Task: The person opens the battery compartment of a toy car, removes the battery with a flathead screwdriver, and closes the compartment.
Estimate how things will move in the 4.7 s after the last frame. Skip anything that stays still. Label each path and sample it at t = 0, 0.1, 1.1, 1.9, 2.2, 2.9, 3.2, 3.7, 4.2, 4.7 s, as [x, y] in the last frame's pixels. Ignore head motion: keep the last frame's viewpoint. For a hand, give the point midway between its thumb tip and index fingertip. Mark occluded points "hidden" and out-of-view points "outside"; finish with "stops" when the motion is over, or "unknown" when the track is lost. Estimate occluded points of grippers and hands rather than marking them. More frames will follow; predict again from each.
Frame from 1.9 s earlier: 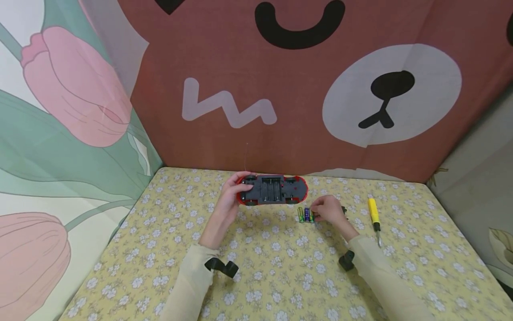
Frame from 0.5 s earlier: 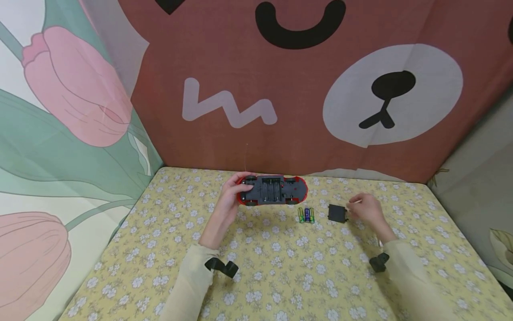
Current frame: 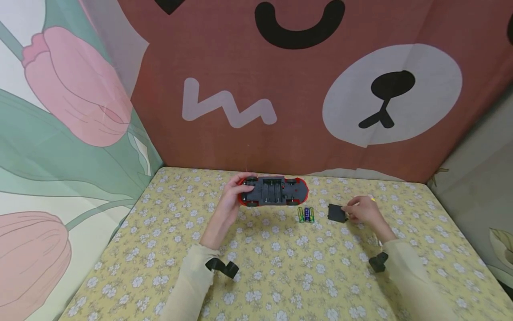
black battery cover: [337, 213] [337, 213] [338, 208] [333, 183] [326, 181] [305, 184] [295, 189] [282, 191] [277, 192] [276, 194]
right hand: [348, 209] [347, 210] [346, 205] [341, 176] [334, 174] [313, 176] [303, 180] [290, 185] [286, 185] [285, 187]

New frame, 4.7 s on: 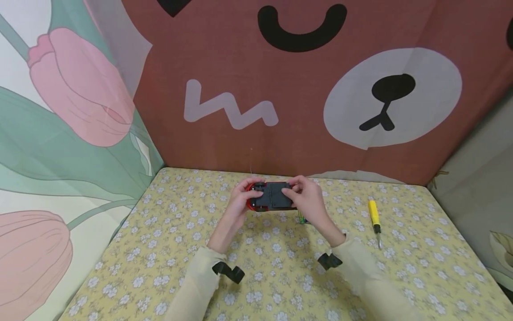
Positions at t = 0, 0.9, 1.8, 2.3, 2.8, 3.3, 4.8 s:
left hand: [265, 186] [264, 184] [263, 184] [263, 184] [263, 185] [262, 185] [254, 179]
right hand: [287, 188] [297, 180] [297, 187] [296, 188] stops

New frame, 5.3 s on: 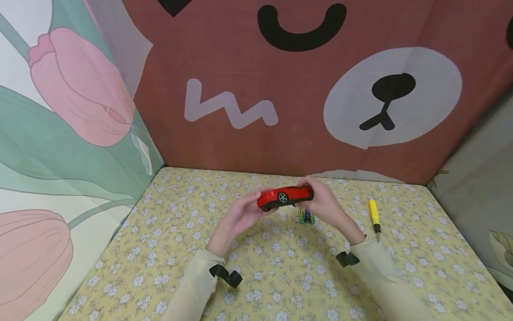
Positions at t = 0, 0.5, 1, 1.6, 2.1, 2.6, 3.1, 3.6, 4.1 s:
red toy car: [285, 196] [282, 199] [279, 195] [274, 191] [275, 195] [274, 196] [273, 197] [270, 206] [267, 211]
left hand: [272, 191] [273, 192] [270, 187] [264, 184] [268, 187] [267, 188] [266, 188] [268, 199] [265, 203]
right hand: [298, 197] [295, 196] [299, 180] [289, 183] [289, 185] [288, 187] [287, 188] [282, 201] [276, 208]

